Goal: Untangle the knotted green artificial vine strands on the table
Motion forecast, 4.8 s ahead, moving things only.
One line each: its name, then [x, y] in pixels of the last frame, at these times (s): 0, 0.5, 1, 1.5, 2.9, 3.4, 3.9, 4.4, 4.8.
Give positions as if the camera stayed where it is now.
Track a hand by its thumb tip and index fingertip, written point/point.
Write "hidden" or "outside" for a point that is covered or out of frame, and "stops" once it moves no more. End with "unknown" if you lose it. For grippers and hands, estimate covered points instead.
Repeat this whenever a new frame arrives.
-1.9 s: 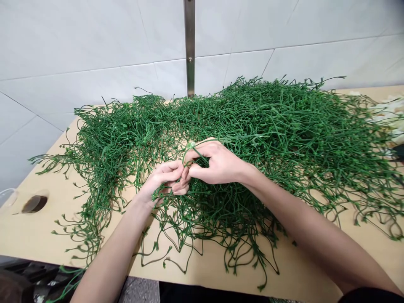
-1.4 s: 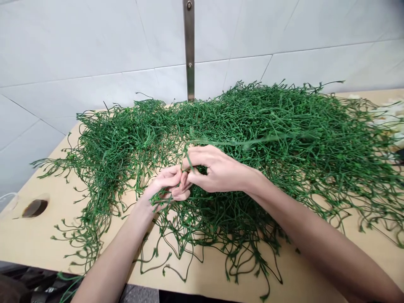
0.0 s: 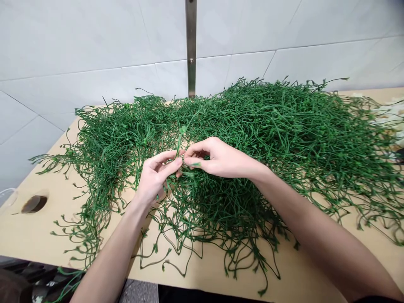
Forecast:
green artificial vine sprig: [179, 148] [186, 150] [188, 154] [188, 150] [203, 160] [190, 148] [188, 150] [186, 153] [185, 149]
left hand: [185, 160]/[182, 155] [188, 167]/[184, 160] [190, 168]/[185, 160] [189, 167]/[185, 158] [188, 174]/[184, 164] [188, 170]/[185, 156] [194, 169]/[188, 166] [188, 165]/[187, 164] [186, 159]/[181, 162]
right hand: [185, 163]/[186, 170] [187, 172]/[188, 175] [187, 174]/[188, 175] [190, 167]/[192, 175] [186, 173]/[186, 180] [192, 167]/[198, 172] [194, 170]/[197, 179] [196, 157]/[195, 167] [183, 167]/[185, 170]

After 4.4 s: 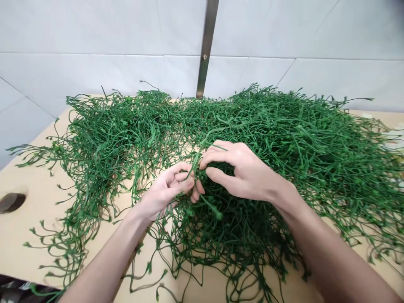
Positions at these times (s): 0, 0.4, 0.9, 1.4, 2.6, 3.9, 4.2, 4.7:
green artificial vine sprig: [195, 163] [194, 158] [191, 161] [190, 158] [188, 161] [180, 160] [174, 158] [170, 166]
left hand: [198, 180]/[195, 176] [195, 172]/[188, 172] [196, 173]/[185, 189] [193, 174]/[180, 191] [192, 175]/[178, 193] [192, 166]/[183, 179] [183, 162]/[180, 171] [187, 173]/[172, 165]
right hand: [206, 170]/[203, 180] [190, 180]/[191, 182] [195, 188]/[197, 186] [188, 170]/[198, 197] [200, 178]/[210, 194] [183, 190]/[189, 189] [192, 169]/[193, 177] [211, 170]/[216, 179]

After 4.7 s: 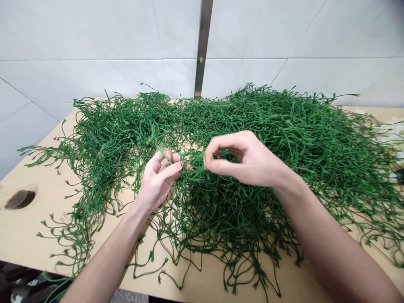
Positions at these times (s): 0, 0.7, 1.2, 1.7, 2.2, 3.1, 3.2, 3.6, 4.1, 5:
green artificial vine sprig: [169, 160] [185, 153] [196, 153] [190, 152] [193, 155] [214, 160] [213, 161] [199, 157] [190, 151] [195, 155]
left hand: [185, 165]/[172, 160] [190, 167]/[184, 158] [191, 172]/[188, 163] [187, 171]/[183, 166] [195, 181]/[184, 169] [202, 180]/[190, 175] [203, 180]/[193, 176] [197, 171]/[185, 174] [193, 163]/[181, 168] [194, 168]/[188, 171]
right hand: [206, 161]/[210, 169] [196, 167]/[192, 170] [194, 170]/[197, 170] [190, 171]/[191, 172] [185, 177]/[194, 179] [196, 177]/[198, 191] [196, 178]/[199, 192] [198, 176]/[207, 185] [189, 172]/[192, 175] [192, 169]/[198, 177]

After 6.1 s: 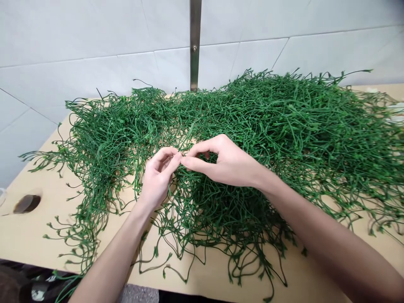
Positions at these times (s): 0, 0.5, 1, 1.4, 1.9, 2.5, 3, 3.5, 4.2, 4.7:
green artificial vine sprig: [184, 147] [184, 154] [189, 157] [189, 156] [193, 156] [189, 159] [192, 160] [192, 160] [187, 157] [185, 153]
left hand: [185, 156]/[180, 157] [182, 161]/[183, 153] [191, 166]/[188, 155] [193, 171]/[183, 159] [198, 173]/[189, 161] [190, 167]/[187, 163] [194, 170]/[186, 166] [192, 170]/[191, 179] [191, 171]/[183, 187] [190, 162]/[193, 171]
right hand: [186, 162]/[190, 175] [200, 167]/[196, 172] [188, 161]/[191, 166] [190, 167]/[191, 164] [193, 171]/[194, 165] [195, 169]/[191, 166] [188, 169]/[195, 175] [194, 167]/[200, 173] [200, 164]/[200, 173] [191, 152]/[195, 164]

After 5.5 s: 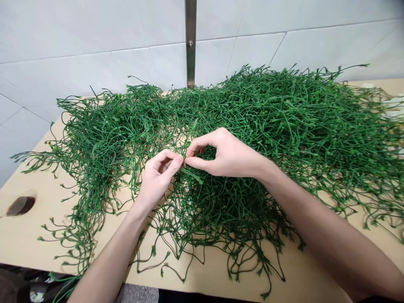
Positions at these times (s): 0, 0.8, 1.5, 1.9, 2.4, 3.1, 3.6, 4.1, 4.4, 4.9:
green artificial vine sprig: [184, 155] [185, 153] [187, 154] [183, 152] [184, 152] [187, 150] [186, 151] [189, 151] [192, 152] [177, 154]
left hand: [184, 157]/[180, 165] [187, 158]/[183, 166] [189, 160]/[185, 169] [183, 155]/[181, 159] [185, 159]/[182, 160] [190, 163]/[185, 160] [191, 164]/[186, 161] [193, 168]/[189, 164] [195, 171]/[193, 166] [193, 166]/[192, 161]
right hand: [189, 161]/[187, 166] [188, 160]/[194, 167] [195, 158]/[196, 170] [190, 153]/[193, 164] [187, 167]/[190, 172] [190, 164]/[195, 171] [186, 163]/[199, 176] [193, 167]/[198, 175] [190, 168]/[208, 168] [199, 163]/[199, 170]

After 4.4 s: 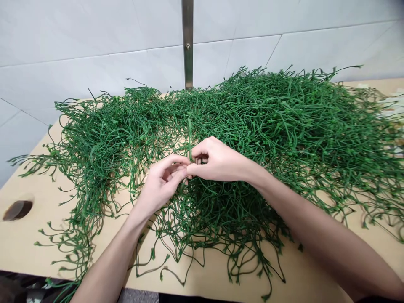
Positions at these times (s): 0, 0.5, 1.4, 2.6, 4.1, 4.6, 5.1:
green artificial vine sprig: [191, 154] [176, 156] [161, 158] [157, 144] [148, 104] hidden hidden
thin green artificial vine stem: hidden hidden hidden hidden hidden [173, 139] [157, 108]
left hand: [194, 173]/[191, 168] [191, 168]/[191, 162] [176, 157]/[176, 160] [164, 154]/[168, 169] [154, 109]/[160, 113] [166, 148]/[176, 139] [160, 113]/[159, 115]
right hand: [189, 169]/[207, 170] [198, 164]/[198, 172] [182, 169]/[188, 184] [196, 179]/[177, 173] unknown

